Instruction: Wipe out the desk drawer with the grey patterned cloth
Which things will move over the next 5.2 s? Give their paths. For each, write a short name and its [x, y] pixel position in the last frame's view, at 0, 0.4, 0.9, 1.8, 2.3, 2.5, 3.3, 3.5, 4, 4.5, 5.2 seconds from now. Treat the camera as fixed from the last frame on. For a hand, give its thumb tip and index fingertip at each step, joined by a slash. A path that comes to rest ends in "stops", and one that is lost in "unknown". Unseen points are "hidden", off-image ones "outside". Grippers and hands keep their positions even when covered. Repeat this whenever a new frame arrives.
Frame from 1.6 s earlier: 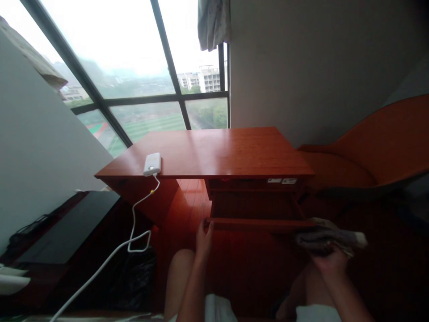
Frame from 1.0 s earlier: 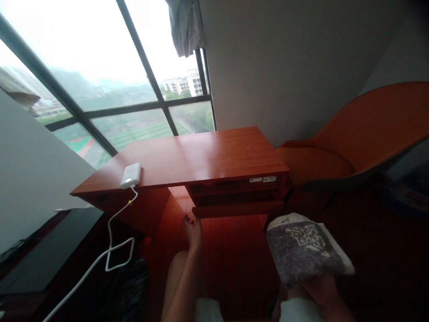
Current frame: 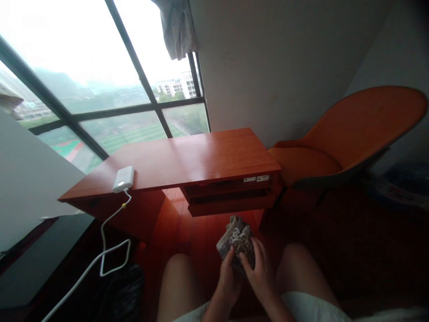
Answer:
grey patterned cloth: [237, 242] [245, 259] [245, 261] [230, 243] [248, 238] [247, 238] [239, 237] [242, 240] [243, 236] [251, 221] [230, 119]
left hand: [234, 247]/[243, 243] [229, 245]/[242, 245] [224, 241]/[241, 243] [218, 239]/[216, 235] [230, 235]/[229, 229] [229, 242]/[231, 232] [227, 231]/[220, 228] [226, 230]/[225, 230] [221, 220]/[222, 220] unknown
right hand: [242, 255]/[250, 239] [261, 235]/[261, 228] [252, 242]/[256, 238] [246, 241]/[252, 235] [251, 225]/[247, 219] [258, 228]/[260, 228] [258, 223]/[259, 221] [261, 221]/[253, 214] [257, 216]/[252, 214] [260, 203]/[254, 202] [258, 72]/[256, 61]

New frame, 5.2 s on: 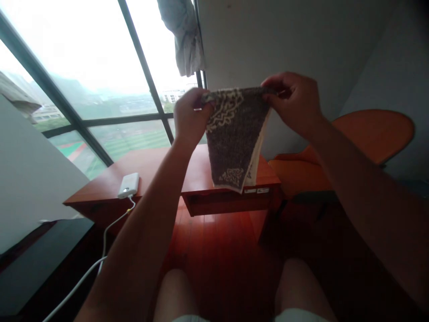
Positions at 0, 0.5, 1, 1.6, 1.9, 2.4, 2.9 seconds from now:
grey patterned cloth: [236, 137] [239, 184] [234, 186] [235, 179] [227, 167] [224, 168] [224, 174]
left hand: [213, 106]/[210, 101] [220, 176]/[222, 173] [216, 170]/[221, 162] [223, 176]/[225, 172] [224, 180]/[220, 167] [210, 180]/[217, 168] [222, 193]/[223, 178]
right hand: [262, 100]/[261, 91] [256, 168]/[251, 165] [238, 166]/[233, 161] [239, 181]/[231, 179] [233, 157]/[227, 155] [233, 165]/[227, 166] [234, 185]/[226, 179]

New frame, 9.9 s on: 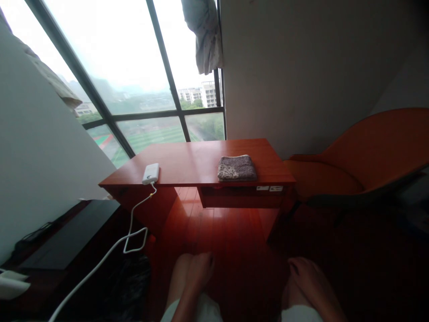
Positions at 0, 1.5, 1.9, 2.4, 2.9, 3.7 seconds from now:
left hand: [211, 259]/[212, 265] [212, 260]/[212, 266] [212, 260]/[213, 266] [211, 260]/[213, 263] [241, 201]/[248, 185] [244, 186]/[242, 165]

